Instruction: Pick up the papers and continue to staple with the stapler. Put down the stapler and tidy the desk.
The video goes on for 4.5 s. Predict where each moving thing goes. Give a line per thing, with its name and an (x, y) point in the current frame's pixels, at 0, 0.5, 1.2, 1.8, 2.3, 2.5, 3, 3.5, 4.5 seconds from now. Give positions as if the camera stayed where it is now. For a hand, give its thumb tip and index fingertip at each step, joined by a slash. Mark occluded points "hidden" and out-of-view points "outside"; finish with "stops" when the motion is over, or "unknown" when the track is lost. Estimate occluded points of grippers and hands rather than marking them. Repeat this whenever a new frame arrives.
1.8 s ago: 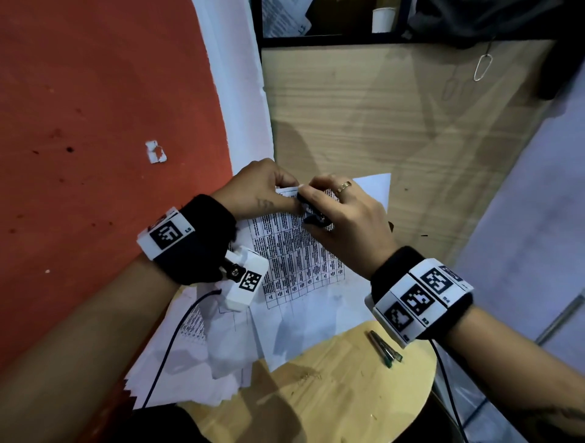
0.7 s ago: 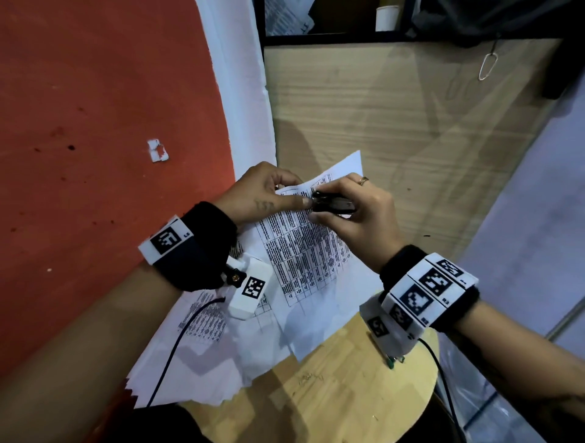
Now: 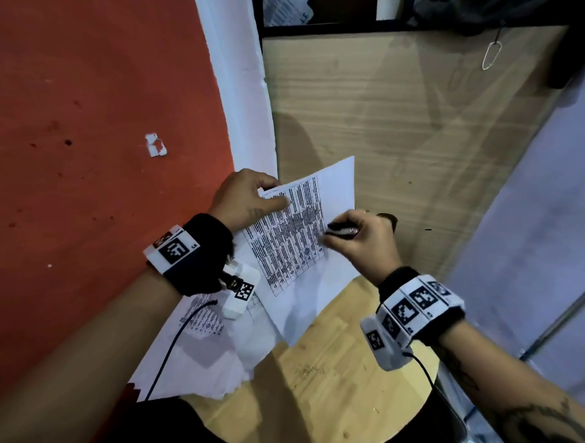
printed paper sheets: (300, 247) (299, 262) (298, 259) (250, 295) (213, 327) (222, 333) hidden hidden hidden
black staple remover: (343, 230) (355, 248) (353, 236) (318, 278) (365, 334) (366, 345) (338, 325) (317, 310) (317, 310)
left hand: (297, 198)/(291, 196) (293, 221)/(287, 220) (214, 219)/(225, 215) (217, 283)/(218, 273) (190, 306)/(177, 300) (215, 301)/(203, 285) (249, 353)/(236, 327) (252, 352)/(234, 330) (389, 432)/(396, 401)
right hand: (317, 236)/(330, 228) (335, 262)/(341, 241) (340, 251)/(337, 231) (307, 266)/(307, 269) (357, 319)/(356, 317) (358, 325)/(355, 329) (312, 313)/(316, 300) (341, 295)/(351, 284) outside

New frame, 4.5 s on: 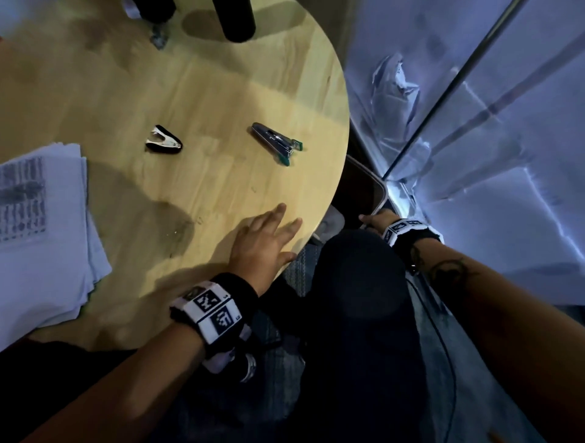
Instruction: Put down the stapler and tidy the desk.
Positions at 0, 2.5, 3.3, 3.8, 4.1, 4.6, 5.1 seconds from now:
gray-rimmed waste bin: (356, 196) hidden (304, 306) (297, 296) (301, 292) (285, 298) (284, 299)
small pile of loose staples: (175, 237) hidden hidden (207, 240) hidden hidden hidden
left hand: (297, 248)/(300, 212) (216, 234)/(200, 213) (227, 235)/(199, 224) (189, 234)/(164, 243) (203, 207)/(174, 206) (235, 225)/(215, 206) (263, 243)/(250, 210)

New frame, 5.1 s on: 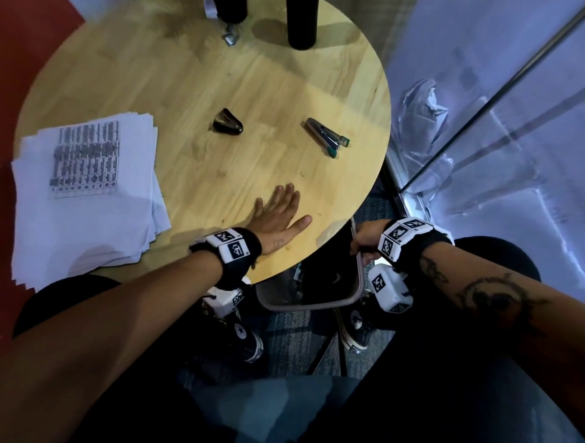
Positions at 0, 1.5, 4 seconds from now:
gray-rimmed waste bin: (313, 276) (340, 266) (372, 209)
left hand: (309, 218)/(297, 191) (346, 214)/(334, 191) (311, 208)/(302, 171)
right hand: (348, 253)/(356, 255) (360, 247)/(366, 248) (413, 159)/(420, 154)

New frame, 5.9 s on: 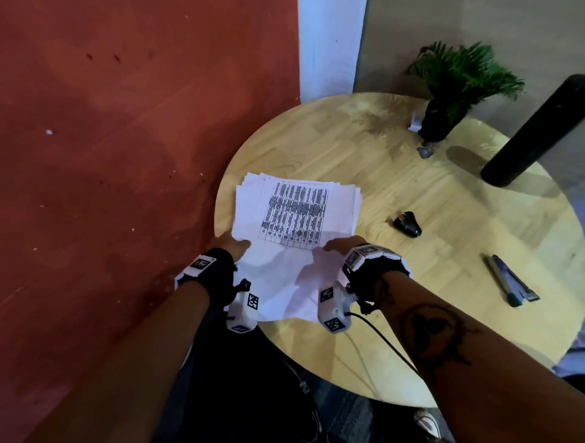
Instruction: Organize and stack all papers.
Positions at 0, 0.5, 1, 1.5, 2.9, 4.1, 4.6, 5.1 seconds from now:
stack of white papers: (292, 247) (297, 253) (392, 228) (418, 245) (450, 313) (433, 288) (419, 284) (433, 291)
left hand: (246, 238)/(227, 232) (258, 244)/(258, 243) (337, 246)/(333, 223) (355, 255)/(347, 225) (349, 183)/(332, 220) (384, 249)/(350, 216) (348, 251)/(334, 217) (349, 193)/(345, 199)
right hand: (323, 244)/(325, 237) (329, 248)/(334, 241) (420, 271)/(430, 256) (462, 264)/(469, 257) (497, 250)/outside (473, 278)/(505, 238) (464, 281)/(481, 259) (470, 285)/(475, 239)

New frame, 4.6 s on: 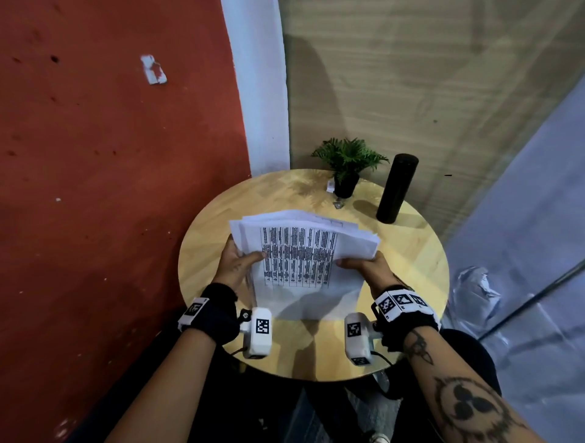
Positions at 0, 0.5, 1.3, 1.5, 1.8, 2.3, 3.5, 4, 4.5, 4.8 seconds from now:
stack of white papers: (303, 265) (306, 263) (308, 250) (303, 271) (305, 266) (307, 264) (304, 259) stops
left hand: (267, 257)/(256, 236) (258, 215)/(258, 220) (272, 240)/(258, 231) (261, 235)/(245, 236) (251, 225)/(246, 232) (270, 239)/(246, 229) (278, 239)/(248, 234) (269, 241)/(254, 225) (261, 238)/(249, 228) (265, 242)/(254, 232)
right hand: (334, 265)/(342, 250) (331, 261)/(341, 241) (345, 250)/(353, 241) (352, 265)/(352, 248) (366, 245)/(359, 245) (373, 242)/(368, 242) (350, 242)/(349, 234) (343, 237)/(342, 226) (374, 223)/(355, 219) (340, 263)/(346, 234)

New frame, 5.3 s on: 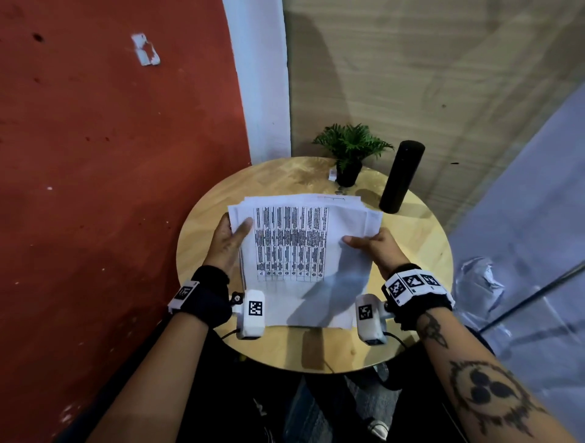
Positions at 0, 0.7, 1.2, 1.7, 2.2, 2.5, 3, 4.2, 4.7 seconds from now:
stack of white papers: (305, 261) (301, 283) (302, 286) (303, 286) (300, 290) (299, 295) (298, 300) (298, 243) (298, 243)
left hand: (253, 217)/(251, 211) (247, 231)/(245, 229) (251, 239)/(247, 239) (262, 241)/(260, 242) (262, 249)/(249, 249) (267, 256)/(242, 258) (270, 250)/(250, 264) (267, 240)/(262, 221) (266, 240)/(259, 227)
right hand: (344, 242)/(344, 236) (326, 243)/(332, 246) (342, 234)/(340, 243) (333, 237)/(336, 243) (320, 250)/(332, 248) (313, 257)/(328, 255) (316, 266)/(325, 269) (341, 239)/(339, 217) (333, 237)/(340, 213)

